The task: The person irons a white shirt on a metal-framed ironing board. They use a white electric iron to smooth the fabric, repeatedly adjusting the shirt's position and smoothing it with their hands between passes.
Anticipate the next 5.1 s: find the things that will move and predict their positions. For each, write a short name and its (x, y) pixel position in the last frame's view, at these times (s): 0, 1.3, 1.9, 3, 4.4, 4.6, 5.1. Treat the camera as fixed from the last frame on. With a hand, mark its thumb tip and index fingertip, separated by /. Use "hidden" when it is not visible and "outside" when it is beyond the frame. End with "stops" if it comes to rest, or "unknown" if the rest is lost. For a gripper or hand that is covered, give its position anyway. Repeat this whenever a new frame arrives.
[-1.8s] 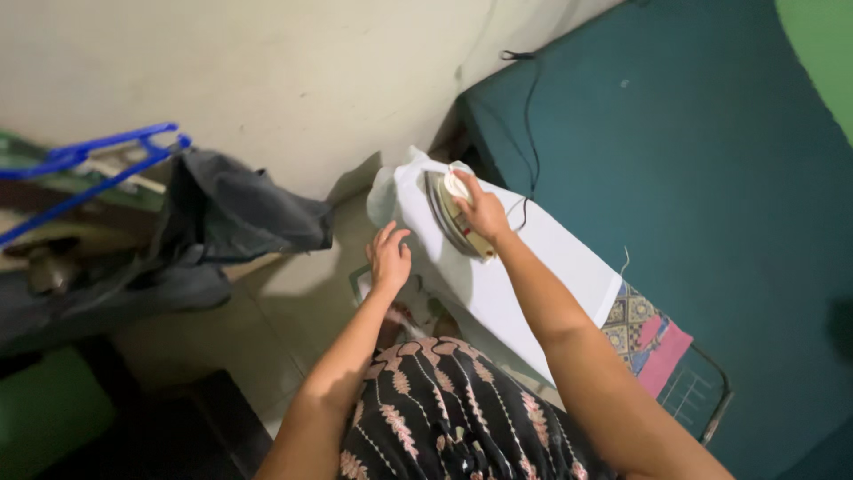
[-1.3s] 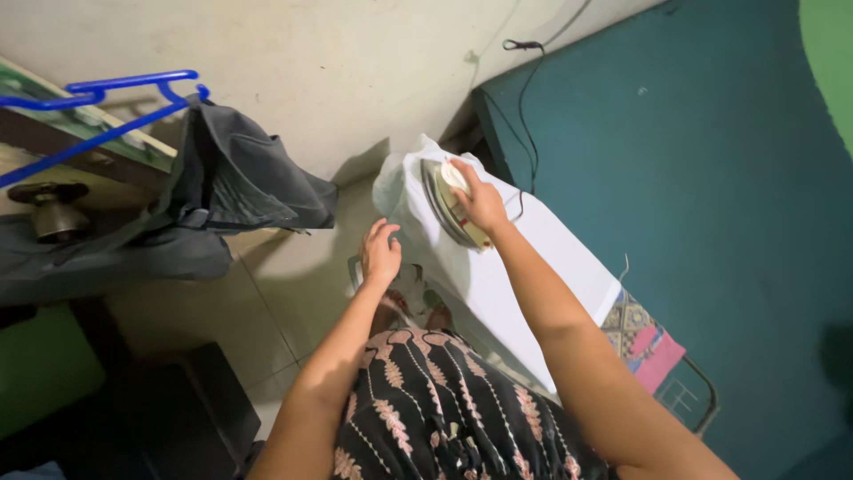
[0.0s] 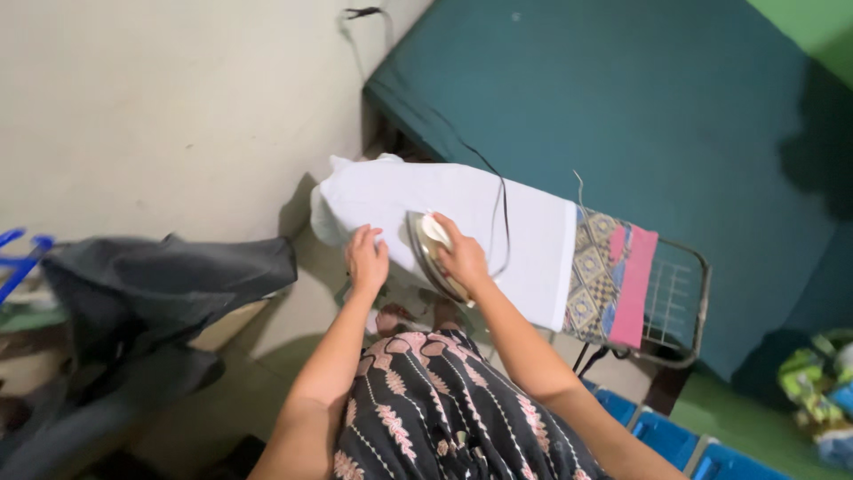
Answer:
white electric iron: (439, 256) (394, 205) (367, 204) (458, 233) (394, 230) (436, 264) (393, 225)
left hand: (382, 244)/(379, 231) (393, 273)/(392, 257) (366, 272)/(363, 257) (409, 245)/(404, 219) (339, 251)/(337, 242) (343, 252)/(340, 244) (353, 251)/(350, 242)
right hand: (439, 248)/(436, 213) (392, 201)/(375, 170) (362, 199)/(346, 167) (459, 220)/(464, 191) (397, 225)/(381, 195) (439, 261)/(427, 232) (391, 216)/(378, 187)

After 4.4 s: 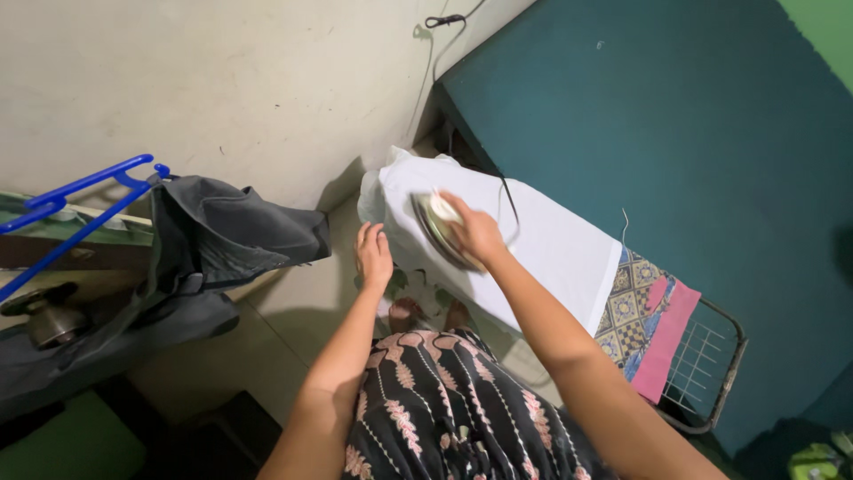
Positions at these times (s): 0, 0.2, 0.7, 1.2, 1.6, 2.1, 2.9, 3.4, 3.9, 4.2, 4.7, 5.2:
white electric iron: (445, 229) (477, 273) (444, 224) (431, 207) (508, 241) (548, 291) (429, 209) (488, 240) (542, 286) (571, 297) (626, 308) (634, 312)
left hand: (381, 236)/(380, 226) (384, 238)/(383, 229) (394, 239)/(393, 230) (390, 243)/(389, 233) (448, 247)/(451, 223) (456, 253)/(458, 225) (384, 228)/(386, 209) (428, 243)/(431, 223) (468, 280)/(474, 252) (484, 288)/(491, 260) (533, 315)/(539, 308) (517, 295)/(522, 288)
right hand: (449, 225)/(442, 192) (482, 270)/(477, 240) (445, 215)/(441, 184) (433, 198)/(432, 166) (517, 228)/(530, 201) (557, 286)/(568, 256) (432, 202)/(430, 170) (497, 228)/(514, 202) (558, 273)/(577, 251) (588, 287)/(611, 266) (641, 293)/(665, 274) (550, 309)/(557, 314)

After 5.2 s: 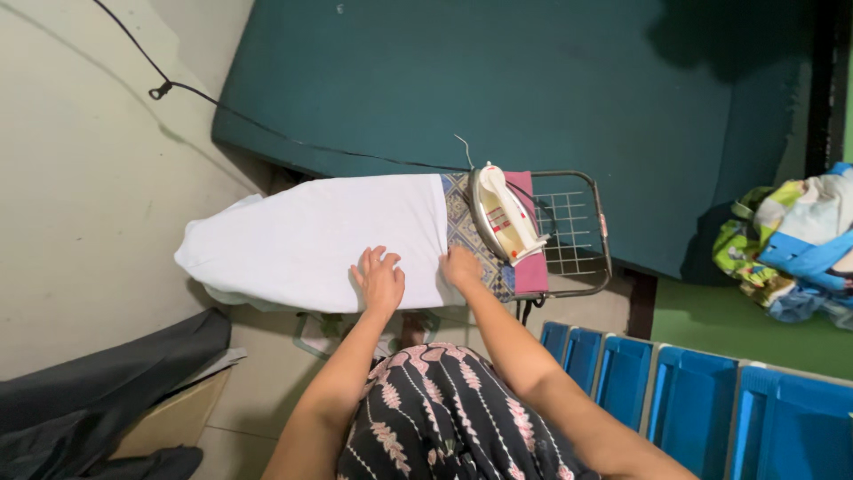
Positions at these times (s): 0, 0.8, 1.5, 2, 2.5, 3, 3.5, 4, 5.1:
white electric iron: (504, 215) (504, 215) (488, 208) (480, 239) (383, 244) (314, 246) (351, 249) (248, 266) (395, 261)
white shirt: (323, 243) (321, 241) (319, 244) (324, 248) (324, 248) (329, 251) (315, 246) (317, 260) (334, 251)
left hand: (397, 273)/(398, 263) (435, 300)/(427, 292) (413, 284)/(411, 275) (380, 267)/(375, 247) (298, 267)/(291, 253) (201, 246)/(179, 241) (188, 242)/(183, 247) (149, 250)/(155, 249) (287, 286)/(272, 257)
right hand: (441, 257)/(451, 256) (440, 245)/(443, 235) (490, 207)/(506, 170) (480, 228)/(489, 214) (377, 240)/(378, 233) (299, 245)/(306, 239) (336, 246)/(337, 235) (231, 270)/(237, 257) (389, 257)/(393, 248)

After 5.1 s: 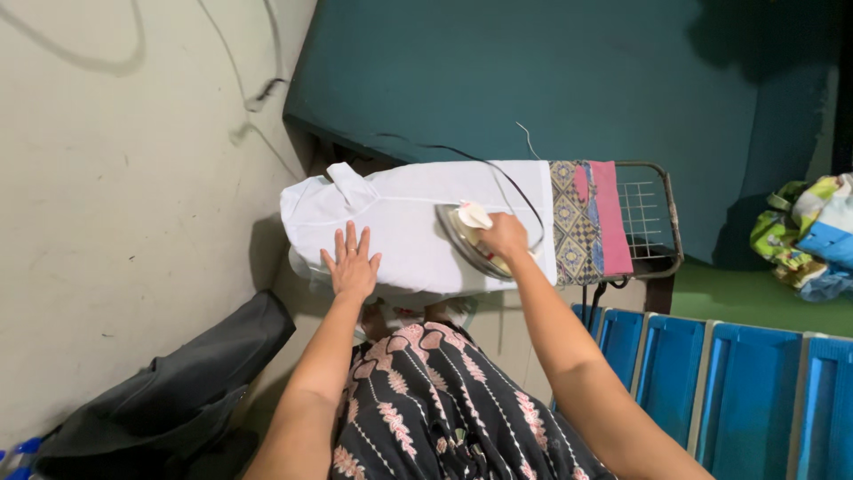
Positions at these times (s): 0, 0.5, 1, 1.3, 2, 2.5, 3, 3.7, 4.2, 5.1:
white electric iron: (476, 239) (407, 228) (413, 214) (410, 195) (356, 230) (367, 252) (495, 241) (428, 210) (392, 222) (419, 221)
left hand: (379, 256)/(365, 228) (355, 260)/(341, 236) (341, 260)/(331, 236) (328, 266)/(321, 242) (287, 272)/(276, 256) (306, 257)/(300, 242) (386, 251)/(376, 222) (380, 254)/(371, 225) (324, 255)/(321, 237) (348, 258)/(343, 243)
right hand: (479, 232)/(480, 224) (408, 219)/(409, 211) (419, 211)/(414, 201) (421, 200)/(409, 187) (362, 231)/(359, 222) (370, 244)/(376, 238) (503, 226)/(508, 224) (428, 210)/(432, 200) (394, 225)/(395, 215) (402, 223)/(425, 217)

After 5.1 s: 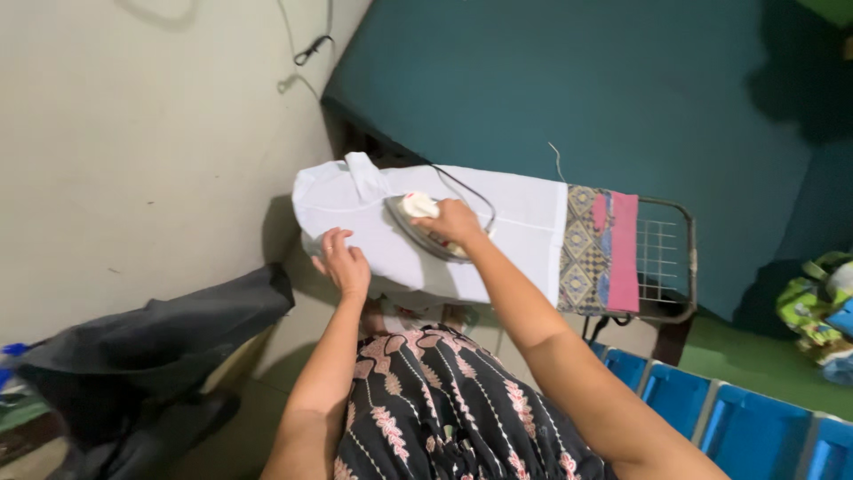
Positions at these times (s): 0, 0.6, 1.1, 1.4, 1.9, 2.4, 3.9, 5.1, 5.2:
white electric iron: (429, 225) (549, 221) (489, 265) (428, 245) (396, 242) (438, 255) (485, 232) (583, 245) (583, 245)
white shirt: (429, 233) (429, 233) (429, 233) (429, 233) (429, 233) (429, 233) (429, 233) (410, 230) (404, 226)
left hand: (353, 250)/(351, 234) (433, 264)/(423, 235) (358, 286)/(355, 271) (343, 306)/(338, 293) (345, 299)/(340, 286) (353, 289)/(350, 277) (395, 252)/(399, 241) (358, 202)/(372, 178) (345, 191)/(353, 175)
right hand: (411, 224)/(435, 223) (537, 207)/(543, 212) (475, 263)/(489, 257) (414, 244)/(426, 235) (378, 238)/(400, 233) (424, 253)/(439, 249) (475, 218)/(489, 220) (510, 269)/(521, 243) (509, 265)/(527, 241)

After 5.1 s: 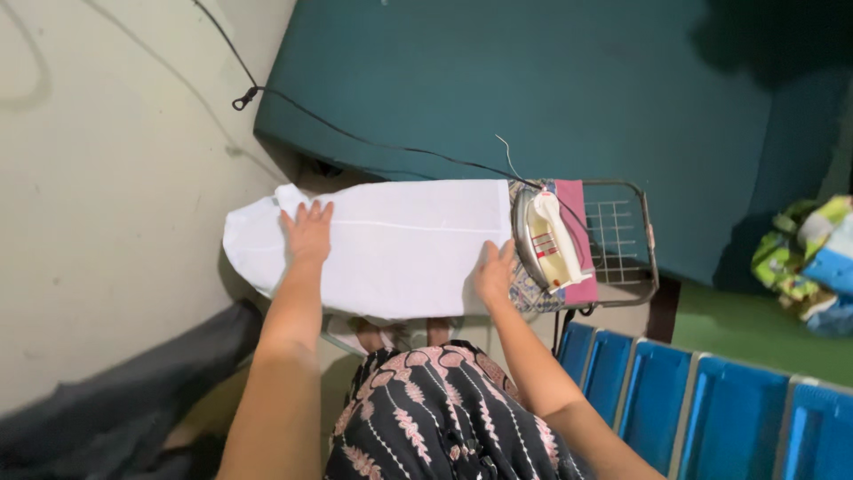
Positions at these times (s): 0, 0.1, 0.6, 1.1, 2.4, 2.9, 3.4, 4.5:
white electric iron: (550, 240) (550, 240) (550, 240) (550, 240) (472, 264) (463, 227) (457, 269) (423, 226)
white shirt: (376, 248) (369, 245) (365, 247) (366, 253) (358, 248) stops
left hand: (318, 230)/(328, 202) (303, 220)/(309, 202) (264, 238)/(266, 237) (267, 297)/(272, 291) (399, 288)/(394, 249) (396, 292)/(391, 254) (396, 290)/(390, 254) (391, 289)/(377, 254)
right hand: (483, 270)/(489, 243) (482, 266)/(495, 240) (469, 275)/(479, 266) (473, 259)/(481, 257) (471, 247)/(492, 219) (461, 205)/(477, 178) (452, 253)/(465, 223) (415, 206)/(424, 176)

